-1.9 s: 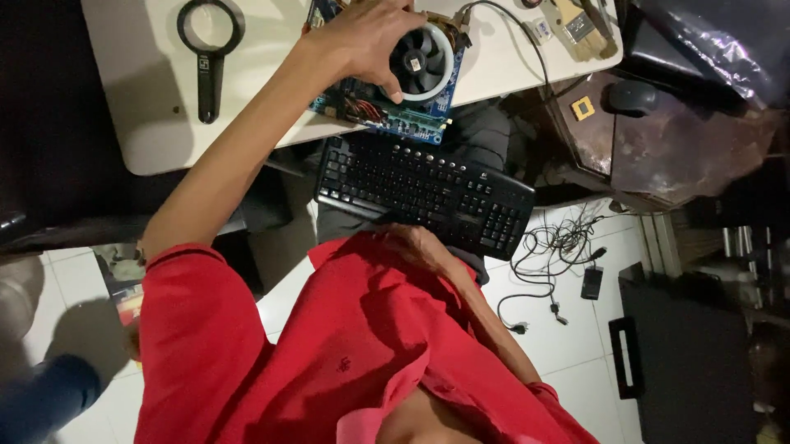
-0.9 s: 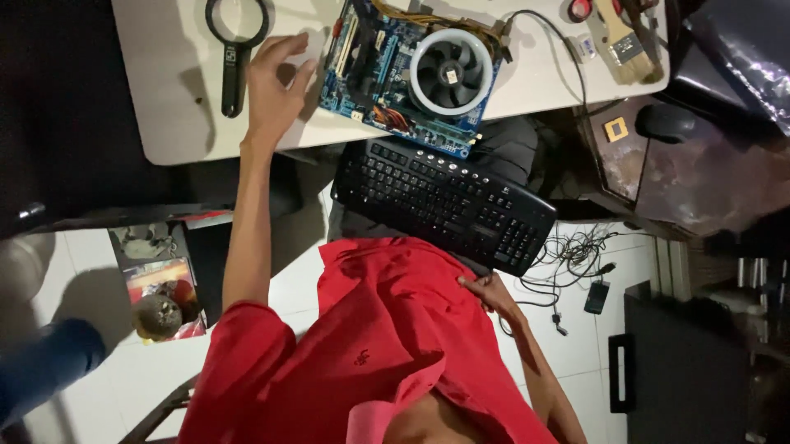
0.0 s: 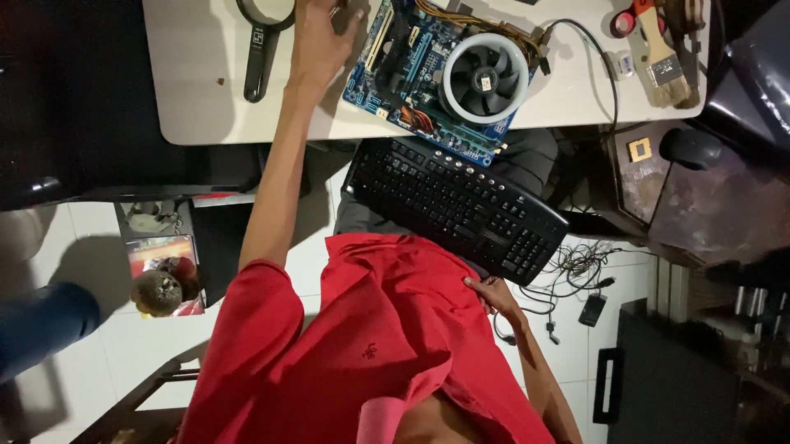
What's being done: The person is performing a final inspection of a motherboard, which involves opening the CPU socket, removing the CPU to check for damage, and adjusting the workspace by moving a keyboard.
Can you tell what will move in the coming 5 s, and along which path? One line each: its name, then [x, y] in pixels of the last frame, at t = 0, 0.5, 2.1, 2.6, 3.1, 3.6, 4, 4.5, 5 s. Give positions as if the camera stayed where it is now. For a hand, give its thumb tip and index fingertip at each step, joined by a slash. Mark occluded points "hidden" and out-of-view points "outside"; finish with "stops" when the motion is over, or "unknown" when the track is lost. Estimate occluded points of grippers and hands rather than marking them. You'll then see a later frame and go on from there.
left hand: [357, 12]/[360, 3] [339, 7]/outside outside/[350, 6] outside outside outside outside outside outside
right hand: [466, 279]/[481, 304] [466, 279]/[480, 302] [462, 149]/[483, 145] [461, 166]/[471, 170] [456, 168]/[465, 169] [450, 165]/[463, 162] [451, 165]/[464, 161] [453, 170]/[466, 169] [455, 169]/[474, 187]

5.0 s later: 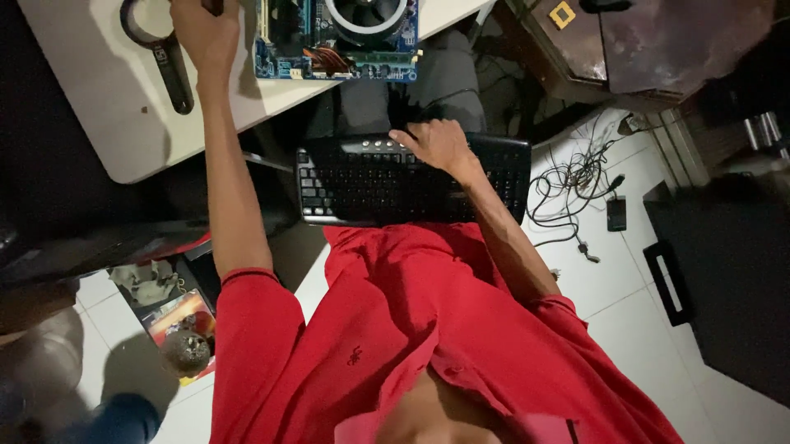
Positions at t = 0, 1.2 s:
small red-handled screwdriver: [215, 6] outside
left hand: outside/[224, 0] outside
right hand: [396, 133]/[425, 143] [399, 133]/[404, 121]

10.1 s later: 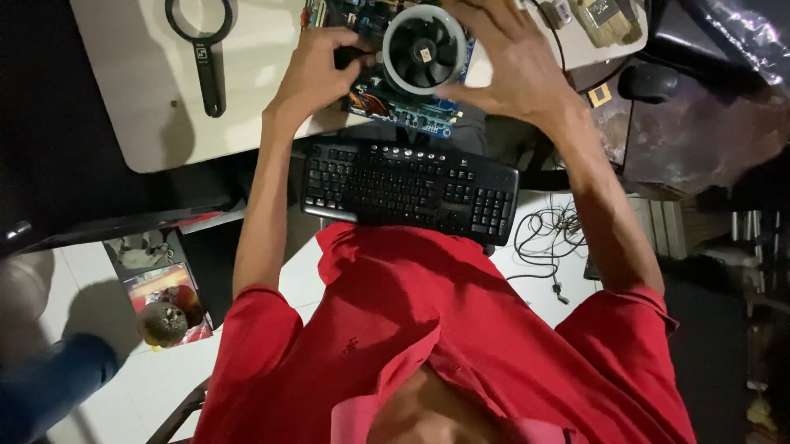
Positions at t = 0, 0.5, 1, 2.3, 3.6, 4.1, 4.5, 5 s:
round CPU cooler with white-rimmed fan: [425, 51] [429, 52] [412, 12] outside outside outside outside [279, 7]
left hand: [357, 63]/[364, 49] [355, 51]/[362, 38] [409, 75]/outside [501, 72]/outside [484, 48]/outside [393, 5]/outside outside [308, 4]/outside
right hand: [437, 87]/[448, 7] [426, 95]/[433, 4] [403, 31]/outside outside outside unknown

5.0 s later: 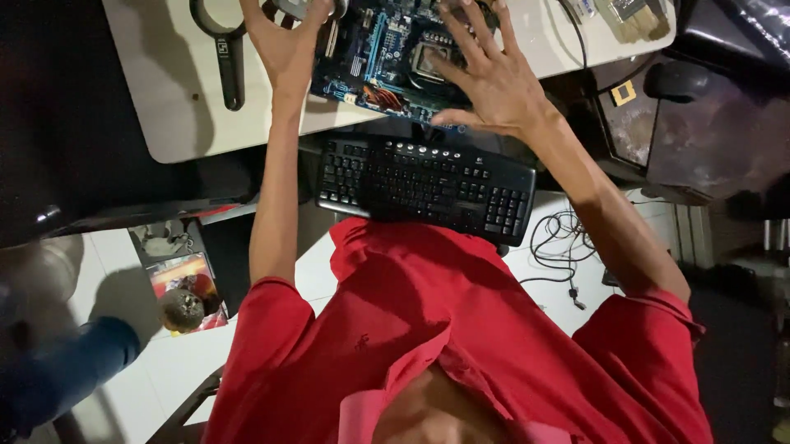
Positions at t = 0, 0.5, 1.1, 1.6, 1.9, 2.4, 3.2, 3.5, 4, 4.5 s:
round CPU cooler with white-rimmed fan: [300, 6] [301, 8] [304, 5] [304, 6] [313, 7] [310, 13] stops
left hand: [328, 3]/outside [333, 2]/outside outside outside [346, 4]/outside stops
right hand: [426, 121]/[427, 50] [427, 118]/[427, 47] [428, 113]/[430, 52] [427, 114]/[430, 53] [427, 116]/[428, 52] [421, 117]/[426, 57] [420, 115]/[425, 55] [420, 114]/[421, 60] stops

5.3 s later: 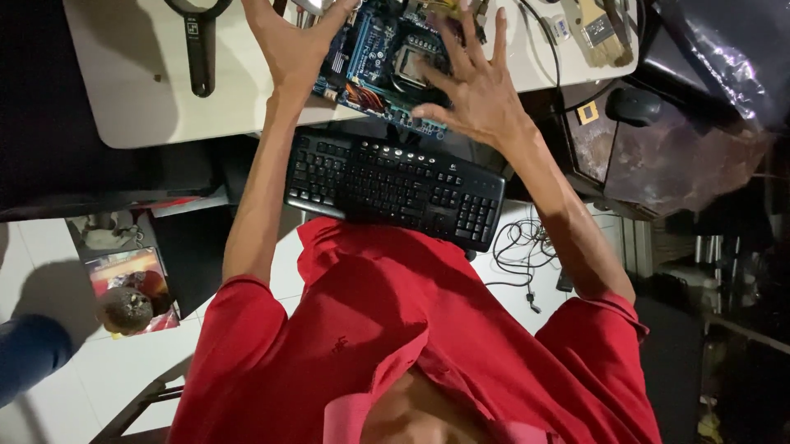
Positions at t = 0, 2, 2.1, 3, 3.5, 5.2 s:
right hand: [407, 116]/[416, 64] [435, 63]/[433, 56] [418, 30]/[416, 9] [389, 14]/outside [387, 13]/outside [406, 17]/[414, 3]

